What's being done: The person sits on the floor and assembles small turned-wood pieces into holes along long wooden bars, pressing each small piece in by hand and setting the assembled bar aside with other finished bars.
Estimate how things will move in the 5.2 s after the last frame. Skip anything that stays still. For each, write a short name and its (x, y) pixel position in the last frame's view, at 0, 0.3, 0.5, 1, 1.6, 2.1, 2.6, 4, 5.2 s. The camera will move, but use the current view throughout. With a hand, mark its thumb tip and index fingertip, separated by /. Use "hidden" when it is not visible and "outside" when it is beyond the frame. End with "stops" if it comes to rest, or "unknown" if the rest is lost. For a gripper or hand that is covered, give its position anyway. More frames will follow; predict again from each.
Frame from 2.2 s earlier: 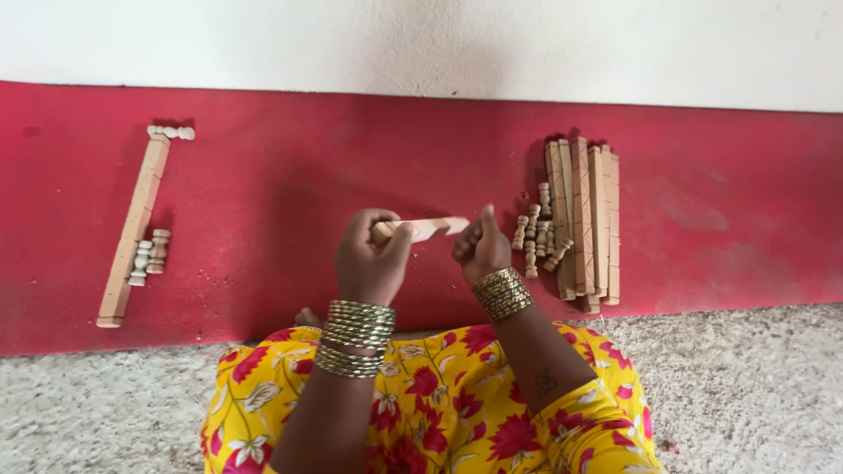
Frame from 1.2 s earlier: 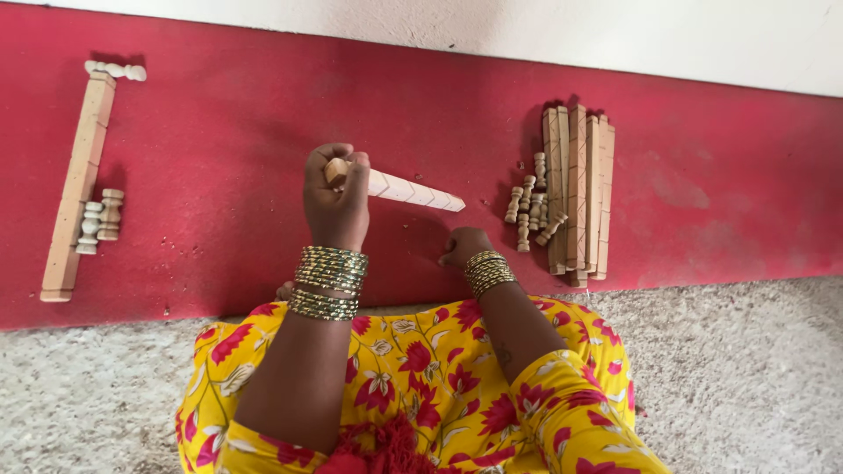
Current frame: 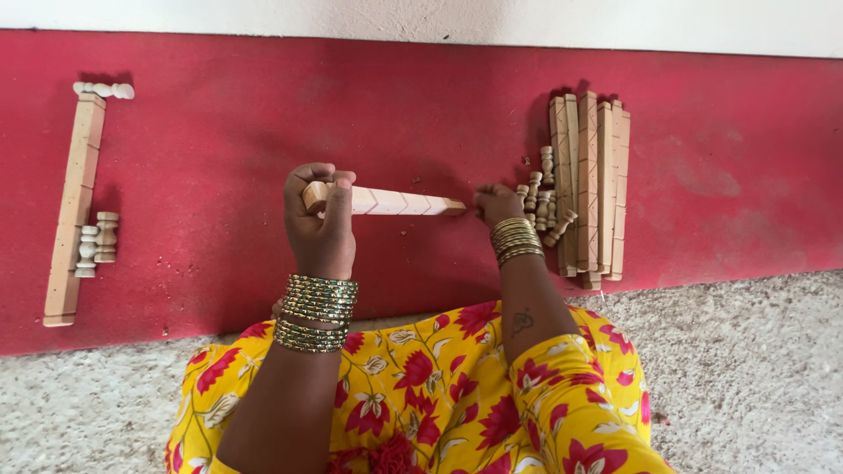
long grooved wooden bar: (385, 201) (382, 200) (380, 199) (391, 210) (399, 217) (394, 214) (357, 219) (391, 224) (367, 189)
small brown sandpaper piece: (456, 204) (442, 202) (426, 201) hidden hidden hidden hidden hidden (441, 187)
left hand: (343, 182)/(328, 171) (348, 179)/(333, 168) (354, 178)/(342, 172) (363, 199)/(351, 194) (322, 202)/(336, 206) (327, 199)/(333, 199) (268, 231)/(278, 226) (331, 212)/(341, 205) (365, 184)/(381, 197)
right hand: (476, 197)/(473, 191) (466, 183)/(466, 179) (457, 152)/(447, 169) (400, 206)/(392, 202) (384, 202)/(376, 214) (386, 205)/(377, 211) (439, 186)/(434, 198) (436, 201)/(431, 219) (448, 186)/(438, 193)

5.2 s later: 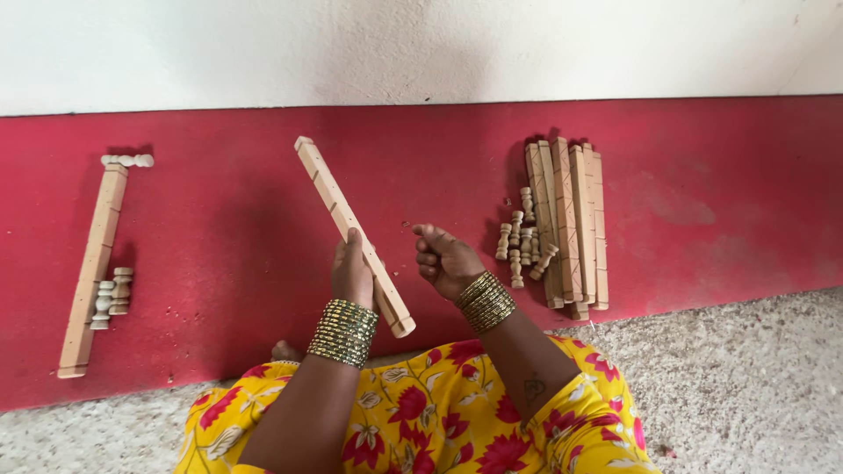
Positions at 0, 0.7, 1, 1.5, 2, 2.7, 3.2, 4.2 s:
long grooved wooden bar: (353, 234) (379, 242) (387, 249) (415, 280) (407, 279) (410, 268) (367, 252) (368, 257)
left hand: (350, 230)/(366, 241) (380, 235)/(391, 244) (386, 236)/(401, 248) (414, 263)/(427, 275) (401, 258)/(416, 274) (431, 289)/(388, 237) (377, 241)/(365, 229) (386, 245)/(374, 234)
right hand: (429, 227)/(420, 235) (434, 238)/(423, 235) (429, 238)/(421, 231) (417, 249)/(409, 252) (426, 285)/(396, 255) (449, 214)/(433, 218) (437, 230)/(434, 216) (427, 223)/(417, 219)

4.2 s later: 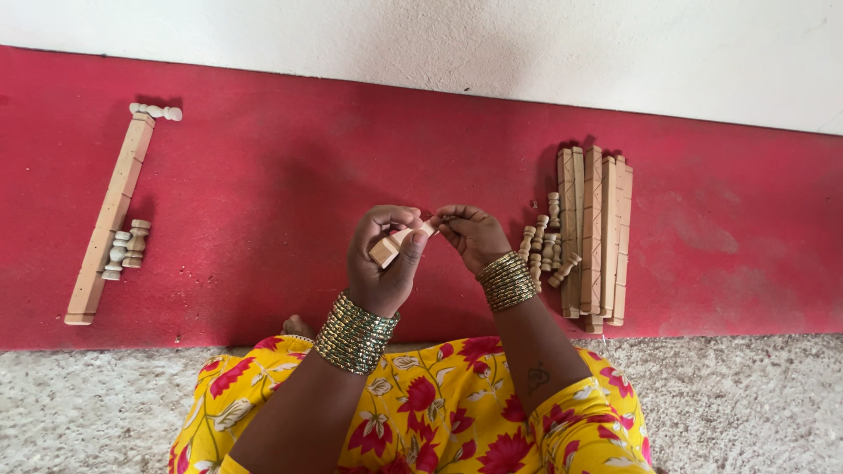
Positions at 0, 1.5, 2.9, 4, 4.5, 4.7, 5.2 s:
long grooved wooden bar: (400, 242) (409, 238) (392, 243) (424, 260) (397, 228) (399, 231) (394, 238)
small brown sandpaper piece: (436, 220) (434, 214) hidden hidden hidden hidden (413, 238)
left hand: (420, 232)/(408, 220) (437, 223)/(429, 201) (422, 227)/(419, 222) (445, 260)/(440, 217) (431, 232)/(420, 225) (435, 230)/(422, 218) (361, 215)/(376, 221)
right hand: (452, 216)/(443, 210) (447, 215)/(435, 205) (428, 230)/(421, 213) (451, 219)/(444, 206) (438, 224)/(433, 220) (433, 228)/(430, 221) (417, 238)/(413, 229)

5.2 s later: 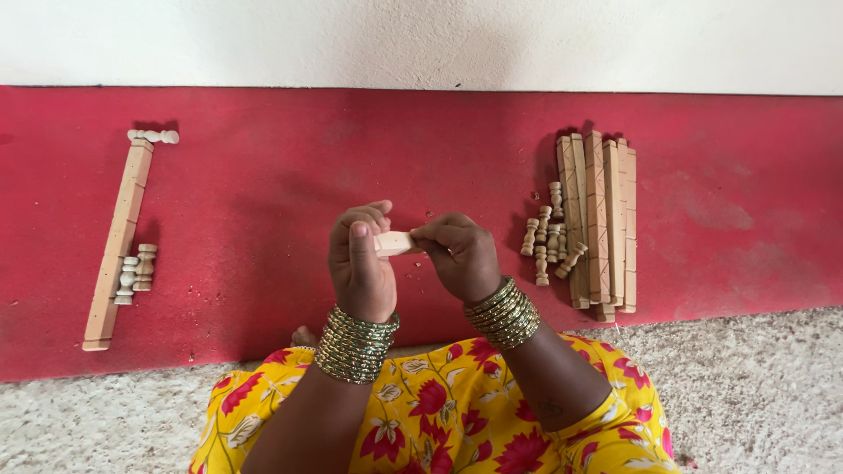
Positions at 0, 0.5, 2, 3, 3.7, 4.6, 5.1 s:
long grooved wooden bar: (395, 244) (399, 243) (394, 259) (415, 244) (404, 242) (402, 249) (411, 247)
small brown sandpaper piece: (416, 241) (439, 241) (412, 252) (456, 238) (422, 240) (425, 244) (401, 243)
left hand: (359, 223)/(375, 228) (336, 220)/(354, 226) (354, 255)/(371, 253) (339, 229)/(360, 235) (322, 244)/(360, 229) (339, 239)/(341, 232) (334, 236)/(373, 226)
right hand: (420, 241)/(415, 232) (441, 236)/(437, 239) (424, 257)/(419, 253) (463, 231)/(459, 231) (426, 239)/(421, 235) (439, 239)/(434, 237) (418, 248)/(413, 246)

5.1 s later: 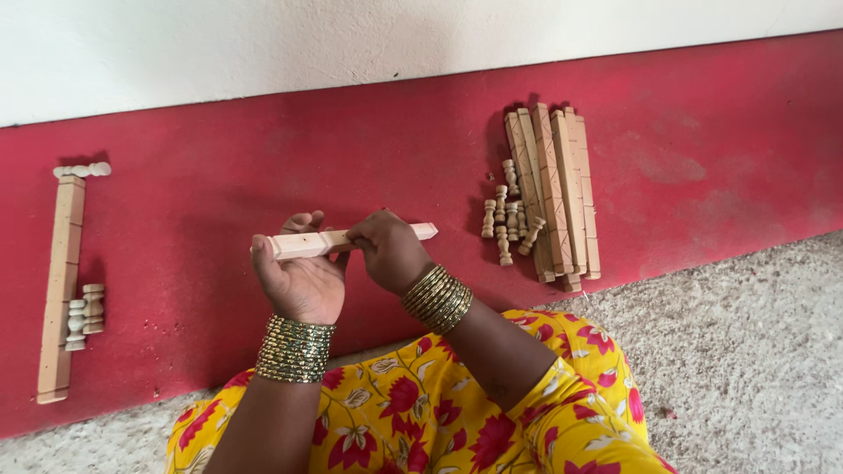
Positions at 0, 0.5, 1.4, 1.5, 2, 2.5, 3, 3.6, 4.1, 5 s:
long grooved wooden bar: (342, 241) (338, 236) (351, 252) (345, 250) (304, 206) (381, 278) (355, 276) (324, 258) (306, 257) (318, 257)
small brown sandpaper piece: (344, 238) (396, 231) (353, 246) (383, 241) (363, 231) (383, 216) (389, 244) (387, 254) (372, 252) (364, 249)
left hand: (252, 241)/(300, 225) (254, 234)/(301, 219) (283, 251)/(295, 247) (262, 248)/(284, 237) (338, 218)/(345, 205) (371, 237)/(389, 247) (366, 246)/(379, 256) (268, 243)/(305, 209) (255, 280)/(275, 241) (277, 274)/(286, 236)
right hand: (363, 241)/(357, 240) (404, 221)/(402, 225) (373, 245)/(367, 242) (396, 232)/(391, 234) (375, 231)/(371, 224) (388, 215)/(383, 211) (388, 243)/(384, 242) (391, 248)/(384, 249) (376, 246)/(372, 246) (364, 244)/(360, 241)

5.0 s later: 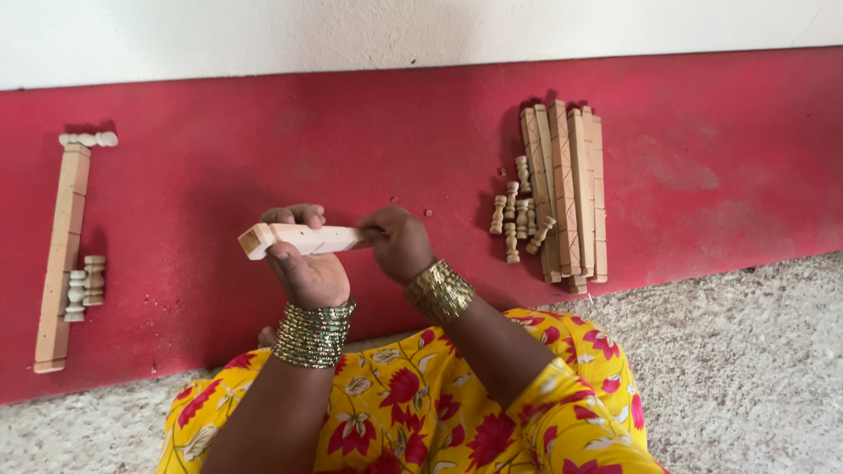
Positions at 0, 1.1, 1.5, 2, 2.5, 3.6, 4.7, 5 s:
long grooved wooden bar: (321, 240) (318, 257) (324, 261) (334, 270) (332, 251) (319, 255) (324, 252) (320, 242)
small brown sandpaper piece: (367, 236) (366, 244) (393, 248) (376, 251) (330, 243) (328, 243) (348, 241) (359, 232)
left hand: (279, 254)/(290, 217) (271, 265)/(281, 245) (234, 259)/(271, 253) (274, 281)/(280, 247) (256, 253)/(278, 253) (269, 249)/(286, 249) (263, 272)/(292, 240) (229, 260)/(263, 224)
right hand: (368, 230)/(364, 228) (366, 236)/(361, 238) (390, 235)/(385, 241) (377, 247)/(372, 248) (349, 260)/(344, 252) (348, 254)/(344, 247) (352, 240)/(350, 235) (361, 233)/(351, 226)

